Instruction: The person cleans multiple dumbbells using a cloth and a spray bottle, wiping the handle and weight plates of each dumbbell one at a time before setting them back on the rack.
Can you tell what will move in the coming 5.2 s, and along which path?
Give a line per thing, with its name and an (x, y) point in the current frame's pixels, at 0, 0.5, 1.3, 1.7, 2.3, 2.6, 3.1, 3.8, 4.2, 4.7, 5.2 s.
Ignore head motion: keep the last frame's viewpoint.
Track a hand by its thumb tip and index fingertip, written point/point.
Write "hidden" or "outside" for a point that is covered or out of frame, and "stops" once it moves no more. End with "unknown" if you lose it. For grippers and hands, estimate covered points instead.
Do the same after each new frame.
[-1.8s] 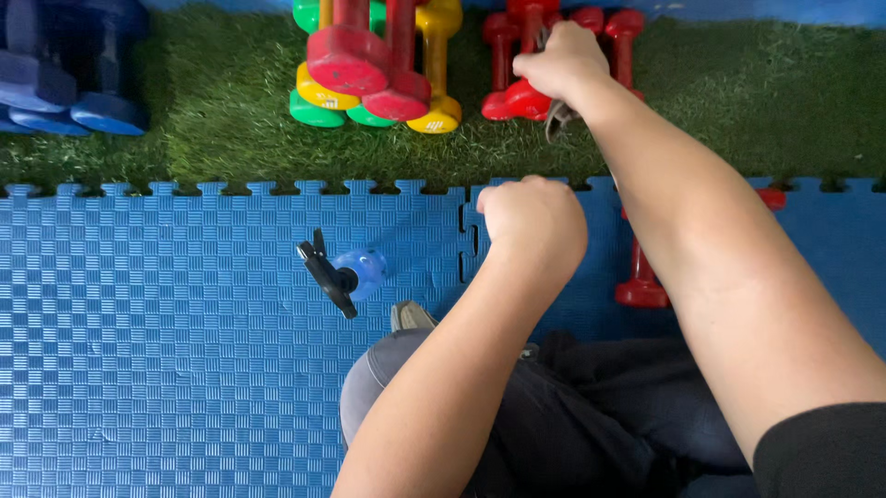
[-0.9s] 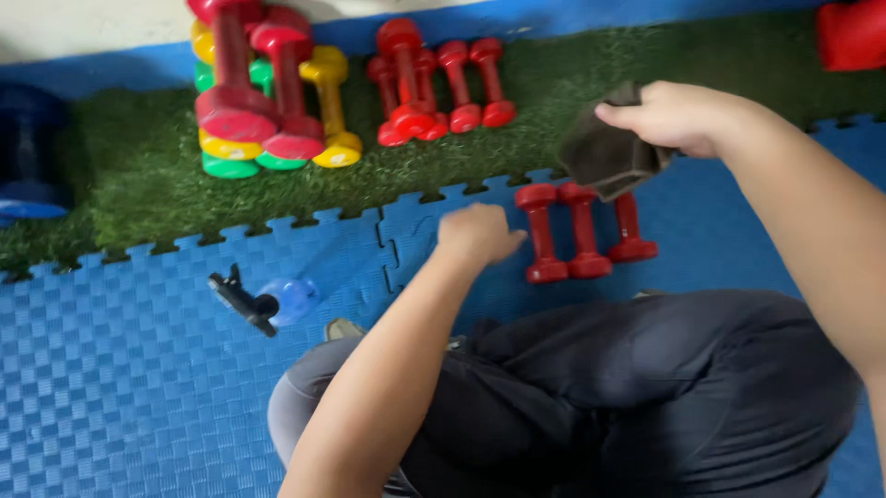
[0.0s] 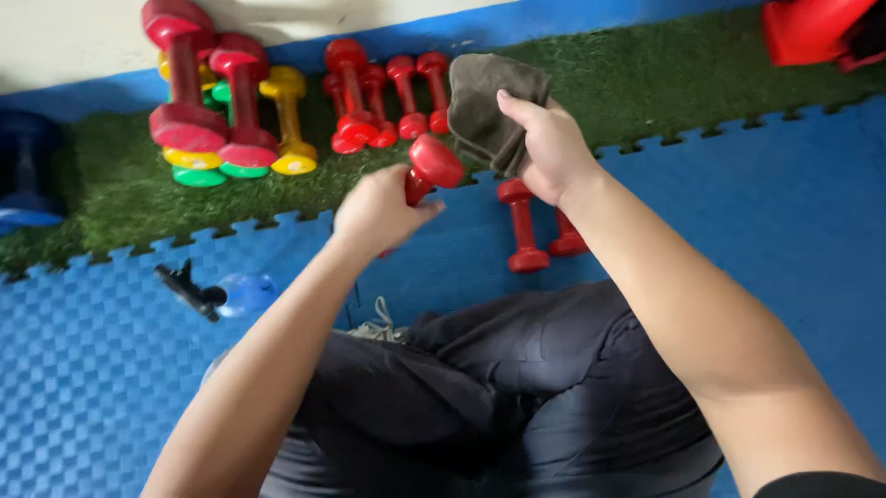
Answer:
dark olive-grey cloth: (491, 108) (375, 170) (413, 164) (393, 181) (377, 207) (405, 193) (455, 265) (425, 212) (426, 180) (410, 79) (409, 92)
small red dumbbell: (418, 187) (414, 194) (408, 205) (408, 220) (334, 186) (313, 186) (429, 203) (391, 186) (395, 179) (392, 82) (387, 86)
left hand: (441, 213)/(416, 205) (398, 219)/(388, 231) (419, 235)/(406, 235) (415, 234)/(406, 238) (342, 144)/(351, 143) (309, 167)/(310, 127) (458, 199)/(422, 150) (420, 170)/(408, 166) (415, 157)/(406, 143) (403, 240)/(403, 224) (406, 242)/(409, 227)
right hand: (502, 100)/(483, 93) (408, 230)/(365, 197) (408, 184)/(391, 163) (406, 209)/(381, 184) (393, 257)/(355, 213) (398, 202)/(388, 235) (439, 215)/(429, 225) (404, 247)/(419, 217) (404, 205)/(417, 202) (393, 101)/(426, 101) (381, 93)/(412, 90)

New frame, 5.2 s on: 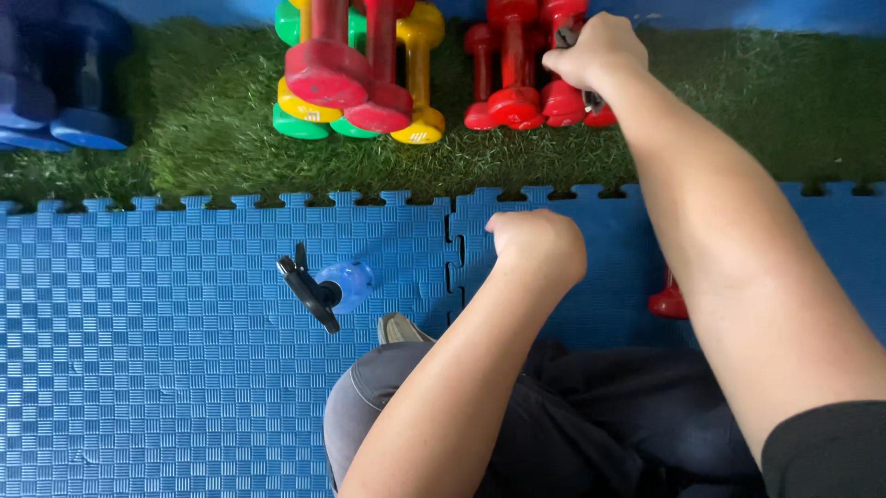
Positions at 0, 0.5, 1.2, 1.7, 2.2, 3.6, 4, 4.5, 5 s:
dark olive-grey cloth: (581, 69) (699, 99) (783, 181) (803, 169) (880, 141) (704, 183) (591, 197) (597, 273) (612, 250)
small red dumbbell: (670, 288) (670, 288) (670, 288) (670, 288) (633, 241) (584, 220) (516, 177) (625, 242) (574, 211)
left hand: (568, 271)/(559, 246) (614, 275)/(587, 245) outside (707, 285)/(658, 273) (674, 247)/(658, 245) (642, 213)/(624, 232) (548, 151)/(519, 85) (712, 255)/(737, 187) (661, 192)/(629, 156)
right hand: (545, 64)/(585, 68) (693, 64)/(733, 90) (770, 159)/(810, 177) (845, 129)/(813, 140) outside (765, 181)/(721, 148) (594, 301)/(570, 258) (608, 229)/(578, 230) (581, 277)/(600, 249)

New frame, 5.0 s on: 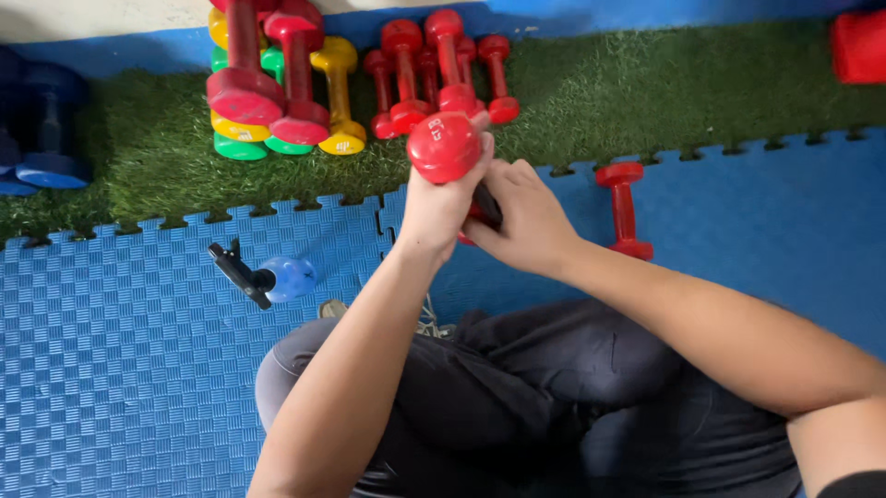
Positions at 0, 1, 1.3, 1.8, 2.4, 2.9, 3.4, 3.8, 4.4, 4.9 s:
dark olive-grey cloth: (487, 205) (519, 107) (526, 96) (682, 211) (654, 235) (665, 236) (668, 228) (664, 232) (635, 230) (563, 222)
small red dumbbell: (406, 75) (406, 75) (406, 75) (406, 75) (406, 75) (416, 107) (406, 79) (410, 67) stops
small red dumbbell: (454, 177) (485, 60) (486, 58) (495, 57) stops
small red dumbbell: (624, 212) (624, 212) (624, 212) (624, 212) (620, 215) (627, 218) (626, 213) (623, 215) (606, 204) (527, 182)
left hand: (499, 146)/(480, 125) (514, 252)/(493, 218) (507, 249)/(486, 223) (492, 251)/(467, 234) (448, 216)/(420, 187) (429, 170)/(422, 127) (423, 152)/(413, 117) (418, 132)/(416, 91) (463, 135)/(457, 120) (535, 144)/(564, 173)
right hand: (468, 231)/(477, 204) (480, 71)/(505, 77) (476, 63)/(515, 63) (609, 180)/(659, 189) (591, 223)/(626, 212) (599, 223)/(633, 223) (599, 229)/(623, 233) (599, 215)/(625, 229) (583, 215)/(601, 212) (498, 174)/(521, 188)

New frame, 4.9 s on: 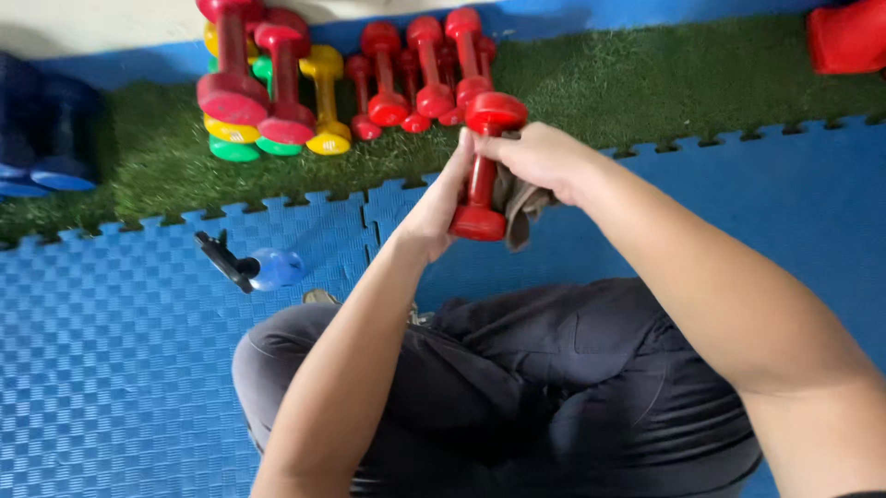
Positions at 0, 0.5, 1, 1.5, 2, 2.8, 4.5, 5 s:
dark olive-grey cloth: (523, 205) (600, 136) (467, 89) (483, 80) (414, 145) (470, 180) (521, 220) (545, 221)
small red dumbbell: (486, 167) (461, 155) (481, 163) (471, 160) (380, 124) (392, 136) (424, 39) (424, 39)
left hand: (482, 127)/(523, 159) (503, 167)/(486, 170) (510, 186)/(484, 191) (497, 181)/(470, 188) (343, 133)/(428, 116) (424, 119)/(423, 144) (514, 189)/(499, 198) unknown
right hand: (456, 160)/(486, 175) (592, 124)/(575, 118) (504, 129)/(480, 103) (522, 63)/(497, 87) (428, 216)/(408, 186) (481, 177)/(493, 190) (532, 213)/(535, 227) (534, 210)/(548, 212)

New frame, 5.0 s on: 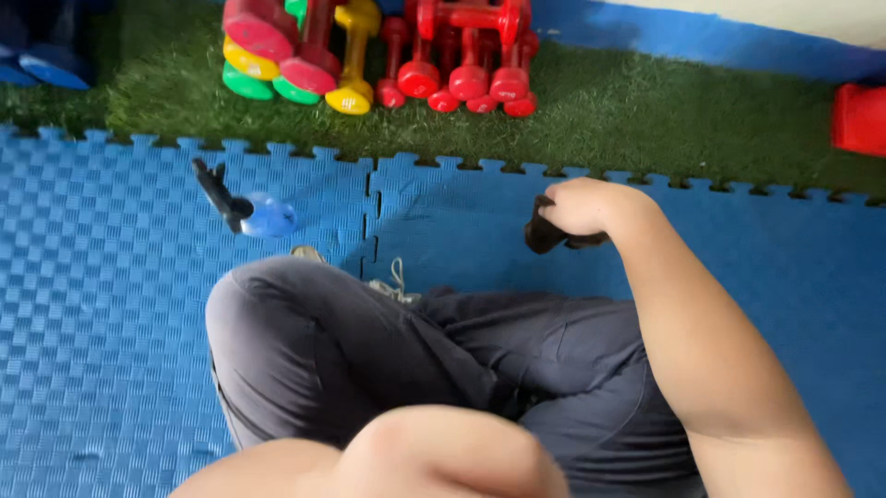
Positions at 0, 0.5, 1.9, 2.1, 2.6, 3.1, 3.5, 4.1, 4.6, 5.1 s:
dark olive-grey cloth: (551, 230) (514, 213) (531, 193) (529, 194) (550, 186) (579, 105) (474, 112) (470, 124) (489, 127) (461, 147)
large crimson dumbbell: (257, 17) hidden outside outside (329, 8) (431, 149) (420, 193) (408, 190) (458, 185) (446, 194)
right hand: (543, 215)/(556, 221) (512, 201)/(530, 205) (537, 193)/(534, 198) (536, 190)/(536, 198) (557, 181)/(555, 180) (639, 64)/(614, 75) (462, 198)/(446, 157) (463, 174)/(446, 151) (500, 138)/(492, 122) (474, 146)/(460, 146)

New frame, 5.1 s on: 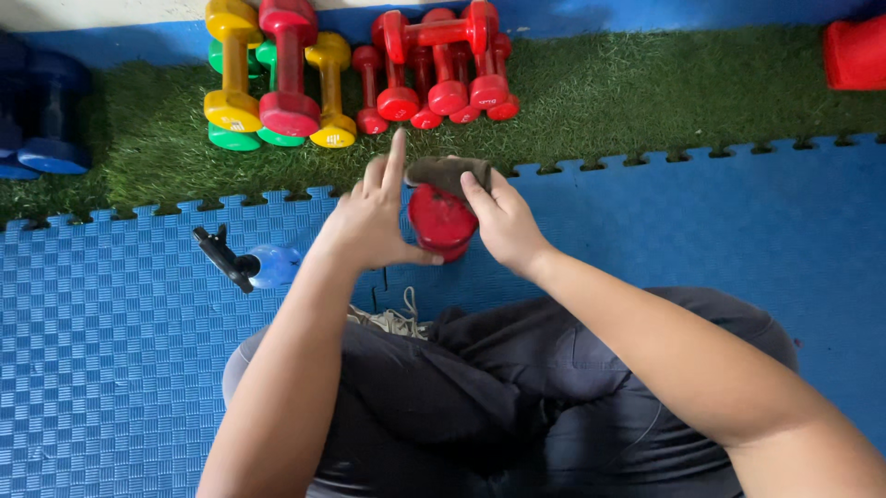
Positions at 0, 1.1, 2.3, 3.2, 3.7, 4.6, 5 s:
dark olive-grey cloth: (448, 174) (438, 183) (476, 156) (459, 193) (450, 212) (450, 184) (488, 195)
large crimson dumbbell: (442, 221) (409, 172) (417, 199) (449, 219) (419, 219) (407, 195) (433, 206)
left hand: (447, 273)/(400, 140) (412, 153)/(385, 138) (412, 195)/(406, 150) (467, 242)/(467, 187) (410, 263)/(395, 156) (404, 202)/(367, 172) (411, 240)/(405, 170)
right hand: (461, 172)/(447, 173) (438, 257)/(419, 234) (460, 189)/(459, 172) (480, 220)/(460, 210) (461, 237)/(450, 207) (468, 199)/(465, 168) (498, 200)/(494, 198)

